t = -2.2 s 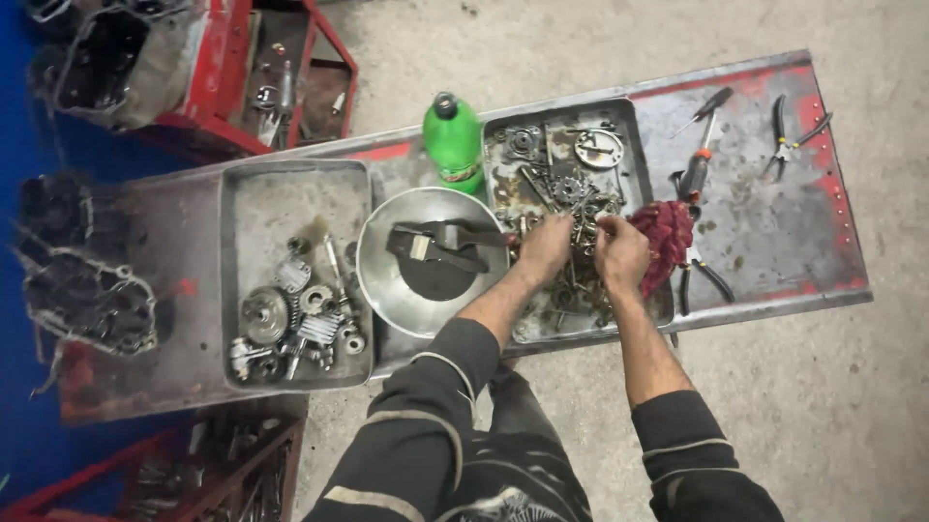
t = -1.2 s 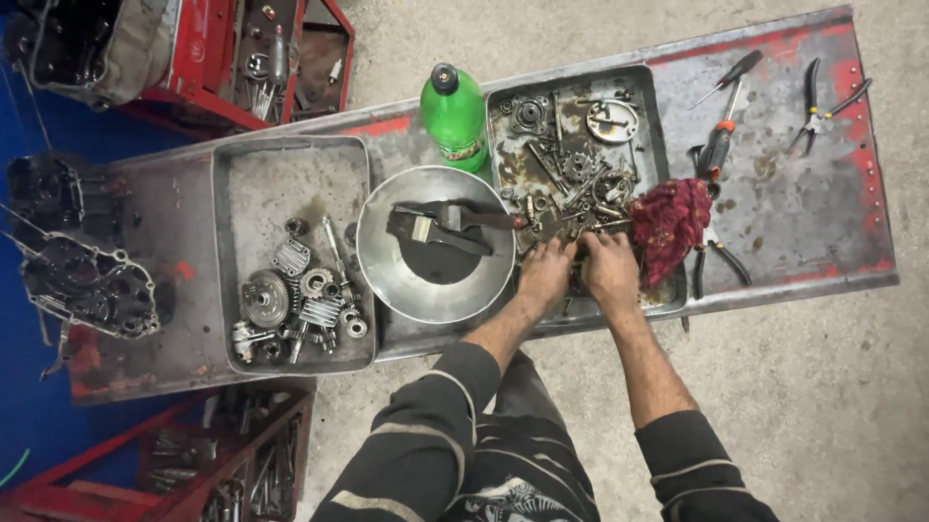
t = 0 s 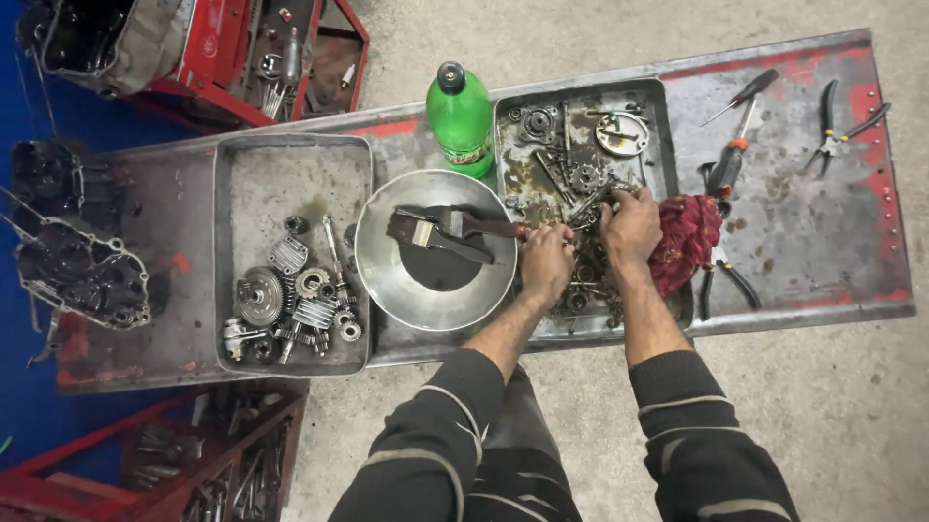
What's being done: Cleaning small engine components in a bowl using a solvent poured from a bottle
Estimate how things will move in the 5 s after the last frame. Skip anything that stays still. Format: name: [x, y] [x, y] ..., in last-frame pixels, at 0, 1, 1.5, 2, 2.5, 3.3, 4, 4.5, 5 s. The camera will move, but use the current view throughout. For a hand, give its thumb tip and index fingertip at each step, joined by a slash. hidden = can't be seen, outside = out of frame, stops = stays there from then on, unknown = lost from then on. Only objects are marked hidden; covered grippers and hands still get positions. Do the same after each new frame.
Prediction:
dark brush with red-tipped handle: [485, 226] [474, 228] [443, 233] [460, 239] [455, 234] [456, 249] [451, 249] [446, 246] [445, 240]
small metal gear: [568, 245] [427, 278] [412, 259] [407, 252] [406, 249] [413, 248] [413, 254] stops
left hand: [571, 249]/[570, 240] [425, 278]/[420, 264] [425, 264]/[416, 250] [418, 265]/[419, 245] [401, 252]/[403, 246] [406, 243]/[408, 240] [410, 244]/[413, 243] [419, 269]/[407, 244] [419, 274]/[411, 251]
right hand: [606, 207]/[613, 200] [484, 258]/[506, 242] [407, 247]/[417, 235] [406, 264]/[409, 243] [417, 254]/[425, 245] [406, 268]/[412, 253] [408, 271]/[410, 251] [407, 267]/[407, 251] [427, 259]/[420, 239]

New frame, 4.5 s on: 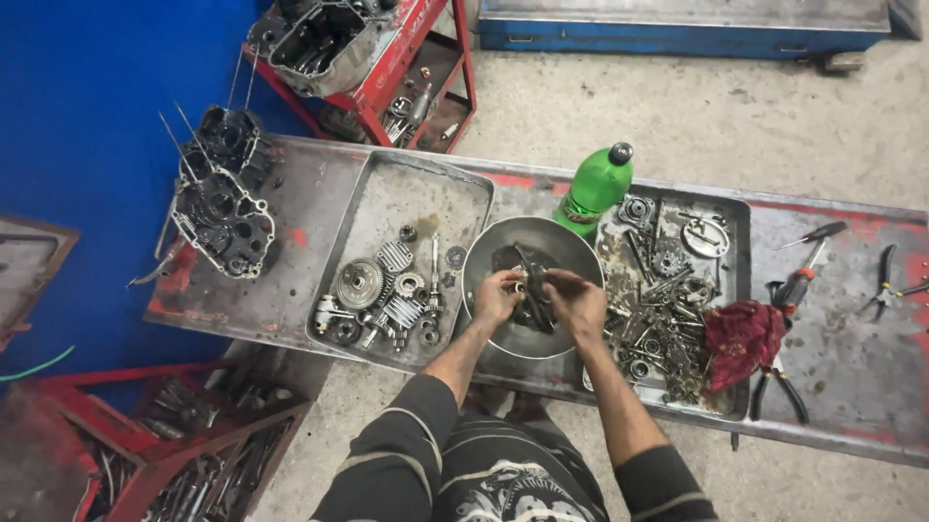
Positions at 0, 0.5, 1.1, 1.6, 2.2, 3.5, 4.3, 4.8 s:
green plastic bottle: [595, 188] [595, 188] [595, 188] [595, 188] [595, 188] [595, 188] [595, 188] [639, 191]
left hand: [527, 296]/[523, 272] [524, 301]/[522, 279] [525, 285]/[523, 271] [525, 287]/[530, 270] [524, 295]/[517, 273] [518, 283]/[524, 271] [519, 278]/[520, 277] [526, 290]/[531, 285]
right hand: [542, 285]/[543, 273] [557, 284]/[556, 267] [527, 296]/[531, 280] [533, 291]/[544, 280] [550, 292]/[547, 278] [545, 275]/[555, 262] [538, 250]/[535, 231] [604, 181]/[606, 176]

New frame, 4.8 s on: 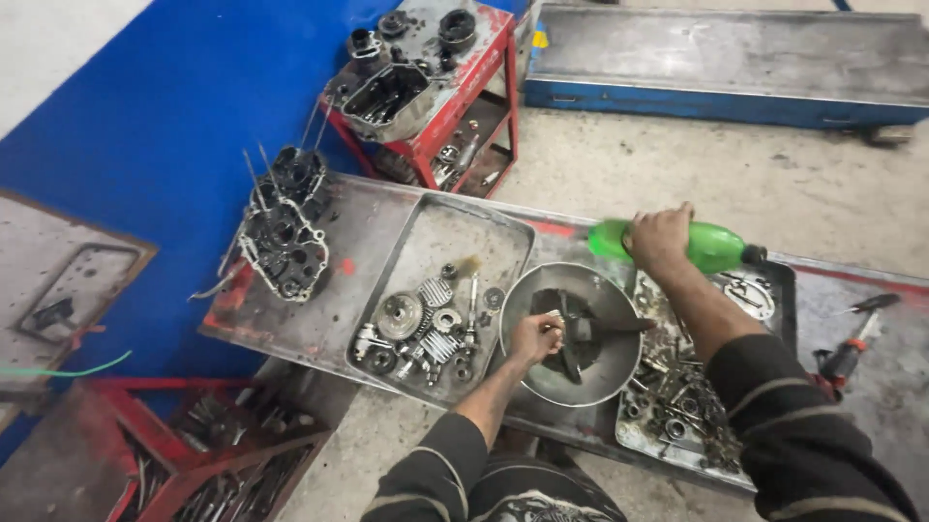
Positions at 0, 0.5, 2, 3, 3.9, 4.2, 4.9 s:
green plastic bottle: [676, 245] [675, 288] [747, 325] [608, 237] [636, 240] stops
small metal gear: [555, 320] [558, 318] [559, 334] [573, 302] hidden hidden [554, 353]
left hand: [559, 333]/[564, 329] [561, 319]/[560, 307] [563, 327]/[562, 319] [573, 308]/[583, 290] [578, 328]/[582, 316] [553, 356]/[556, 348] [555, 357]/[562, 346]
right hand: [642, 233]/[644, 229] [619, 306]/[666, 277] [687, 332]/[754, 321] [638, 233]/[610, 235] [612, 317]/[608, 322] [570, 378]/[578, 361] [560, 362]/[564, 344]

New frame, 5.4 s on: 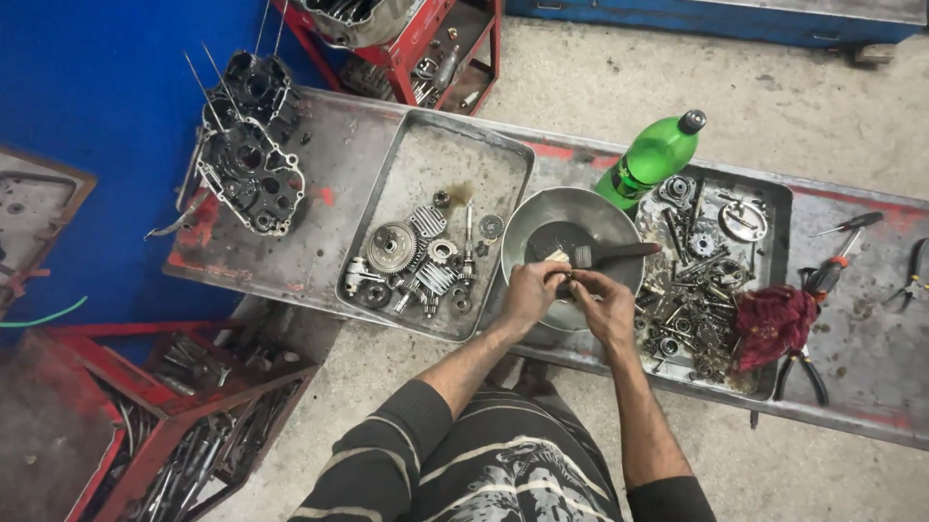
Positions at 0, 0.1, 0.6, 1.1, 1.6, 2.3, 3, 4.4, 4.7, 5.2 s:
small metal gear: [568, 280] [568, 279] [586, 278] [594, 278] [544, 275] [440, 236] [464, 207] [470, 155] stops
large toothed gear: [390, 246] [390, 246] [390, 246] [390, 246] [390, 246] [394, 245] [428, 140] [431, 149] stops
rounded finned metal cover: [428, 222] [428, 222] [428, 222] [428, 222] [428, 222] [428, 222] [428, 222] hidden [422, 204] [397, 205]
medium ring gear: [441, 251] [441, 251] [441, 251] [441, 251] [441, 251] [441, 251] [441, 251] [441, 251] [441, 251] [435, 225]
small dark metal bushing: [440, 200] [440, 200] [440, 200] [440, 200] [440, 200] [440, 200] [440, 200] hidden [439, 198] [407, 175]
left hand: [564, 280]/[576, 272] [565, 278]/[577, 270] [580, 285]/[597, 275] [593, 294]/[607, 283] [535, 282]/[541, 269] [389, 271]/[394, 215] [422, 157]/[425, 116] [428, 183]/[416, 184] [415, 206]/[398, 181] [414, 233]/[401, 216]
right hand: [570, 285]/[573, 273] [567, 287]/[573, 274] [591, 286]/[597, 279] [602, 291]/[608, 280] [552, 284]/[556, 275] [422, 229]/[426, 223] [437, 189]/[444, 188] [431, 181]/[440, 175] [417, 183]/[422, 173] [415, 228]/[418, 216]

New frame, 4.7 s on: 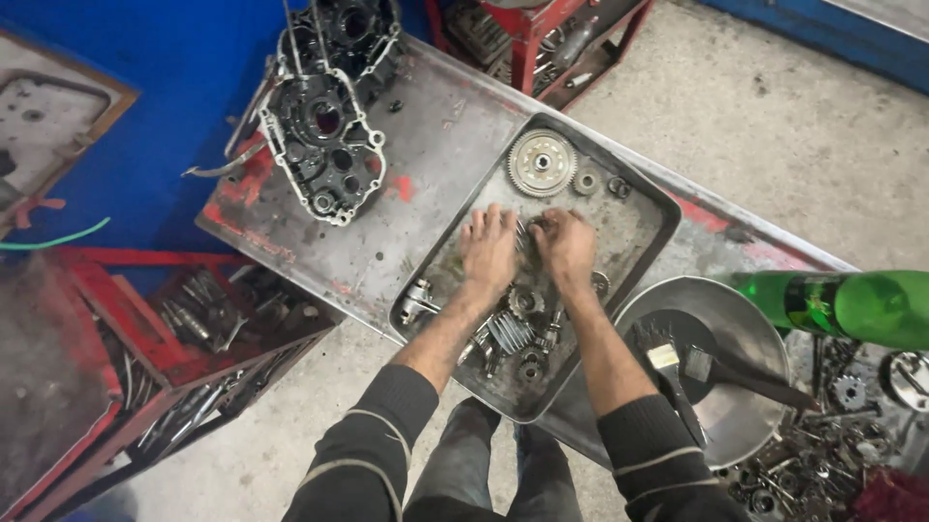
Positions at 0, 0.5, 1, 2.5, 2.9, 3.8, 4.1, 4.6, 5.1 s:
rounded finned metal cover: [518, 235] [487, 225] stops
medium ring gear: [524, 300] [526, 266] [528, 233] [524, 212] stops
small dark metal bushing: [536, 226] [507, 184] stops
steel gear shaft: [555, 322] hidden hidden [562, 291] [558, 323] [534, 327] [550, 339] [539, 345] [530, 356]
left hand: [522, 259]/[510, 221] [509, 290]/[497, 259] [469, 263]/[451, 237] [496, 376]/[490, 346] [530, 350]/[532, 321] [524, 373]/[529, 351] [539, 377]/[542, 366] [529, 400]/[530, 394] [722, 428]/[732, 413]
right hand: [533, 227]/[543, 216] [518, 294]/[523, 275] [509, 249]/[529, 223] [526, 353]/[526, 348] [527, 387]/[524, 381] [550, 388]/[546, 368] [544, 405]/[550, 377] [540, 416]/[547, 388] [707, 431]/[727, 406]

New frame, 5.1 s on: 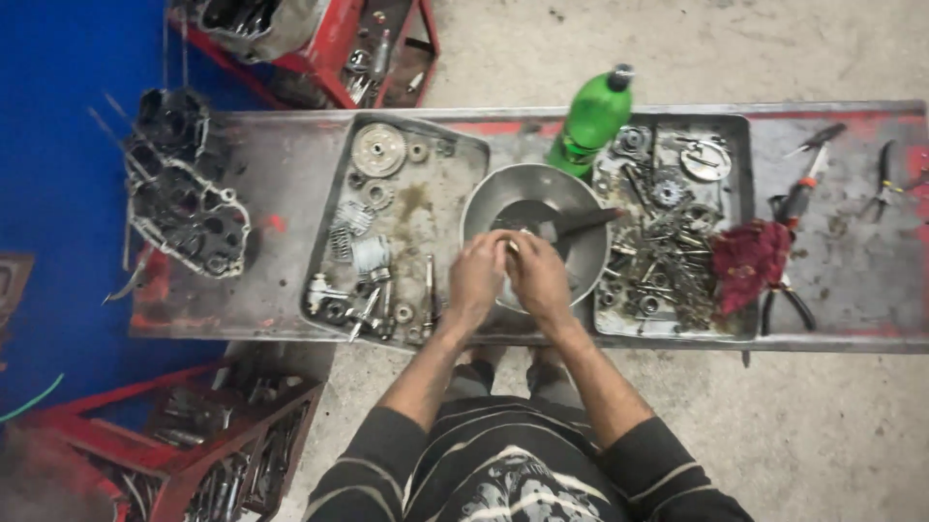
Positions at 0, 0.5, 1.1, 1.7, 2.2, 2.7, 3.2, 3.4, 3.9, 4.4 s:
dark brush with red-tipped handle: [581, 222] [581, 222] [581, 222] [581, 222] [574, 220] [544, 226] [555, 236] [560, 238] [573, 228] [572, 230]
small dark splined metal part: hidden hidden hidden [685, 281] [574, 253] [514, 246] [509, 243] [509, 245] [518, 237] [529, 235]
left hand: [500, 246]/[508, 234] [684, 243]/[686, 237] [660, 274]/[666, 269] [679, 276]/[669, 275] [594, 251]/[580, 251] [529, 253]/[519, 242] [522, 247]/[516, 233] [521, 252]/[514, 232] [529, 243]/[522, 226] [519, 222]/[533, 234]
right hand: [504, 257]/[506, 233] [696, 255]/[701, 241] [708, 291]/[716, 277] [705, 290]/[719, 266] [616, 210]/[623, 198] [547, 226]/[543, 216] [531, 244]/[524, 224] [533, 249]/[528, 228] [551, 229]/[558, 214] [545, 224]/[554, 213]

